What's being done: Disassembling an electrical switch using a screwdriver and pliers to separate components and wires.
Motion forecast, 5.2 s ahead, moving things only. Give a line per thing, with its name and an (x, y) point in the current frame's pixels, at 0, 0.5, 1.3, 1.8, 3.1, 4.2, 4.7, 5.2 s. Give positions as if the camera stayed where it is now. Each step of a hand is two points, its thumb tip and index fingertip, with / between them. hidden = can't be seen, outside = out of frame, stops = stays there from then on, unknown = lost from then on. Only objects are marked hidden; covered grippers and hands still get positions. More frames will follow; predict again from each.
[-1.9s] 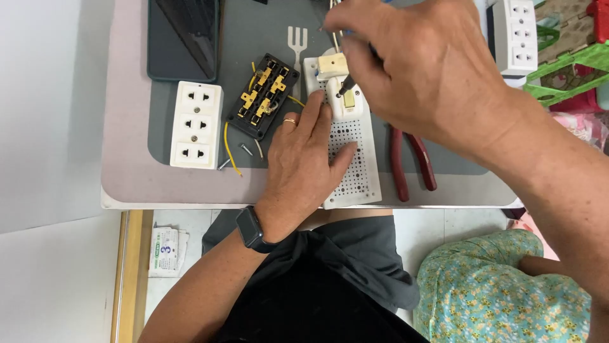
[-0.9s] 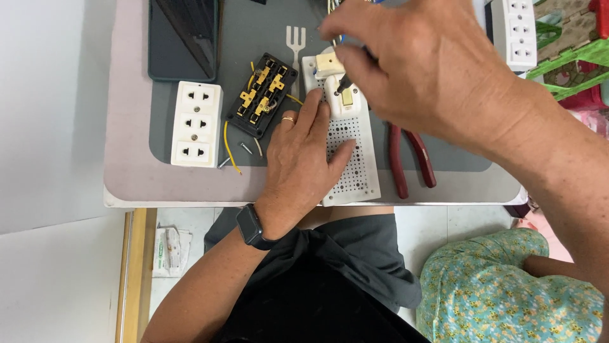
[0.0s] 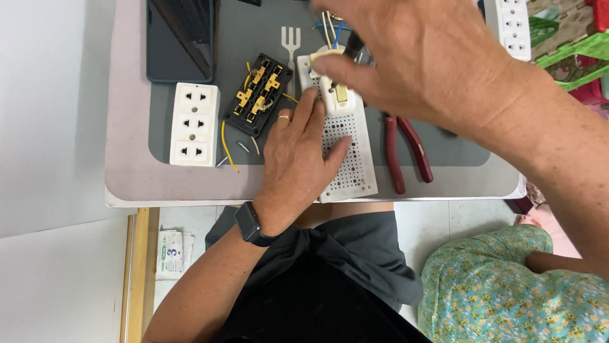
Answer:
black screwdriver with blue cap: (352, 48) (344, 58) (351, 72) hidden (367, 59) (412, 58) (407, 55) (400, 58)
left hand: (344, 139)/(319, 104) (342, 138)/(319, 105) (346, 141)/(322, 101) (344, 140)/(322, 102) (356, 117)/(338, 68) (353, 123)/(345, 76) stops
right hand: (330, 52)/(329, 4) (354, 40)/(323, 18) (366, 39)/(330, 10) (365, 44)/(336, 16) (366, 51)/(361, 34) (418, 35)/(429, 40) (414, 29)/(423, 36) (399, 26)/(400, 29)

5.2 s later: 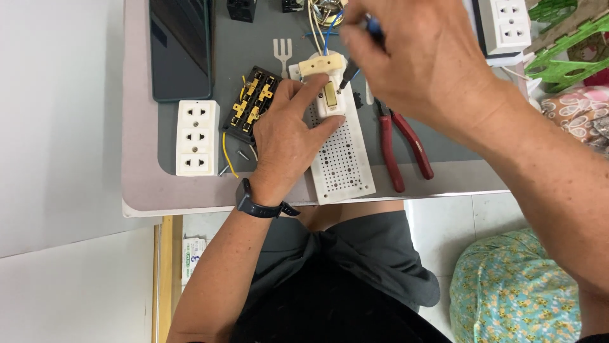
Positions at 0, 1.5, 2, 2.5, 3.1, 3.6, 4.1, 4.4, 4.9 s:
black screwdriver with blue cap: (360, 55) (330, 35) (338, 53) (346, 50) (327, 56) (358, 55) (356, 52) (346, 53) (346, 72)
right hand: (354, 26)/(354, 28) outside/(320, 50) (322, 10)/(338, 60) (339, 3)/(356, 50) outside/(307, 35) (335, 33)/(347, 16) (334, 40)/(344, 23) (342, 49)/(339, 45) (332, 13)/(315, 18)

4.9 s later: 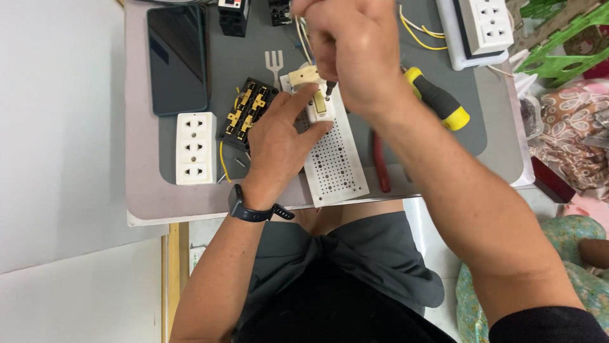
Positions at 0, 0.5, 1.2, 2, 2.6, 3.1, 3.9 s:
black screwdriver with blue cap: (333, 78) (322, 69) (306, 56) (324, 58) (384, 56) (443, 104) hidden
small thin black screwdriver: hidden (393, 97) (393, 97) (393, 97) (393, 97) (408, 76) (437, 38)
left hand: (327, 128)/(316, 88) (324, 130)/(316, 90) (325, 131)/(313, 90) (324, 131)/(310, 91) (325, 108)/(306, 82) (343, 102)/(326, 70) (362, 46)/(350, 53)
right hand: (315, 26)/(301, 31) outside/(306, 52) (299, 8)/(297, 25) outside/(310, 34) outside/(427, 11) (419, 109)/(413, 87) (430, 48)/(423, 32)

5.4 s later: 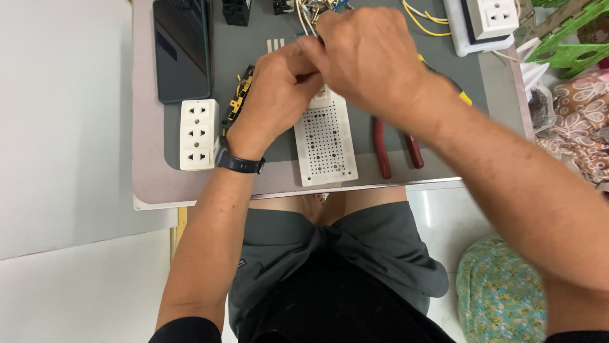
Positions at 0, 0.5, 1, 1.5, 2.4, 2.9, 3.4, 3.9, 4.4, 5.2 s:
small thin black screwdriver: (319, 43) (323, 52) (319, 44) (320, 41) (307, 59) (322, 54) (319, 34) (312, 40) (305, 39) (302, 39)
left hand: (322, 78)/(325, 80) (325, 65)/(317, 67) (322, 66)/(320, 64) (320, 57)/(316, 65) (323, 64)/(325, 61) (309, 76)/(313, 47) (310, 65)/(313, 64) (310, 65)/(314, 65) (307, 66)/(311, 62) (305, 58)/(308, 58)
right hand: (312, 42)/(329, 49) (319, 38)/(347, 56) (301, 41)/(331, 46) (306, 31)/(339, 41) (318, 43)/(321, 45) (323, 37)/(323, 41) (310, 35)/(313, 39) (304, 39)/(308, 43) (302, 38)/(325, 42) (291, 41)/(308, 35)

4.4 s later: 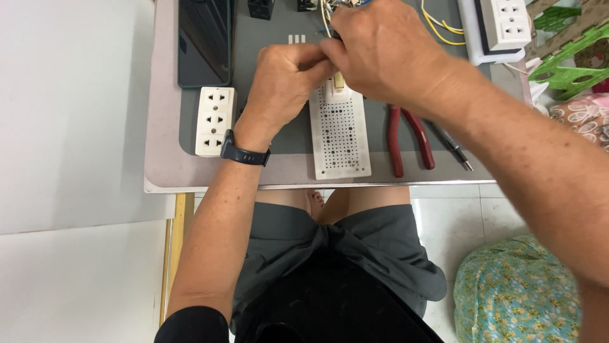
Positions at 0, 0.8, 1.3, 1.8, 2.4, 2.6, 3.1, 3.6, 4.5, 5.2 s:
small thin black screwdriver: (336, 36) (333, 35) (332, 34) (330, 42) (342, 49) (340, 54) (346, 56) (352, 58) (357, 148) (432, 60)
white switch with wires: (338, 82) (338, 82) (338, 82) (338, 82) (338, 82) (338, 82) (347, 82) (351, 79) (393, 72) (384, 66)
white perforated mounting board: (339, 112) (339, 112) (339, 112) (339, 112) (339, 112) (339, 112) (339, 112) (339, 112) (357, 112) (348, 108)
left hand: (333, 64)/(337, 60) (332, 56)/(334, 56) (331, 59)/(328, 65) (333, 68)/(332, 70) (322, 82)/(333, 69) (342, 98)/(335, 67) (358, 88)/(330, 51) (348, 84)/(324, 45) (365, 83)/(360, 35) (357, 84)/(355, 34)
right hand: (329, 36)/(351, 41) (318, 38)/(335, 34) (337, 36)/(342, 36) (331, 47)/(348, 51) (347, 40)/(344, 45) (336, 34)/(341, 37) (348, 41)/(332, 26) (358, 41)/(348, 45) (366, 160)/(363, 149) (429, 47)/(429, 59)

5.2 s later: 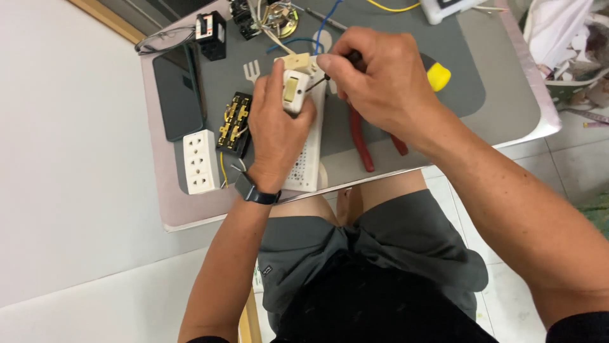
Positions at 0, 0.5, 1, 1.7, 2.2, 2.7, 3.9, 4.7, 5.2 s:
small thin black screwdriver: (338, 70) (326, 75) hidden hidden (323, 142) (281, 166) (417, 198) (295, 135) (294, 133)
white switch with wires: (294, 91) (297, 89) (294, 93) (285, 93) (281, 86) (245, 63) (208, 96) hidden hidden
white perforated mounting board: (300, 127) (300, 127) (300, 127) (300, 127) (300, 127) (291, 120) (292, 116) (322, 106) (319, 110)
left hand: (305, 101)/(280, 60) (311, 101)/(286, 65) (314, 101)/(288, 68) (303, 94)/(281, 66) (293, 80)/(289, 64) (262, 45)/(269, 30) (261, 118)/(250, 92) (306, 53)/(303, 46) (300, 51)/(303, 45)
right hand: (327, 60)/(335, 69) (312, 67)/(323, 71) (296, 69)/(302, 64) (281, 75)/(286, 71) (323, 138)/(307, 130) (292, 166)/(283, 156) (430, 200)/(425, 193) (316, 151)/(303, 140) (314, 144)/(304, 137)

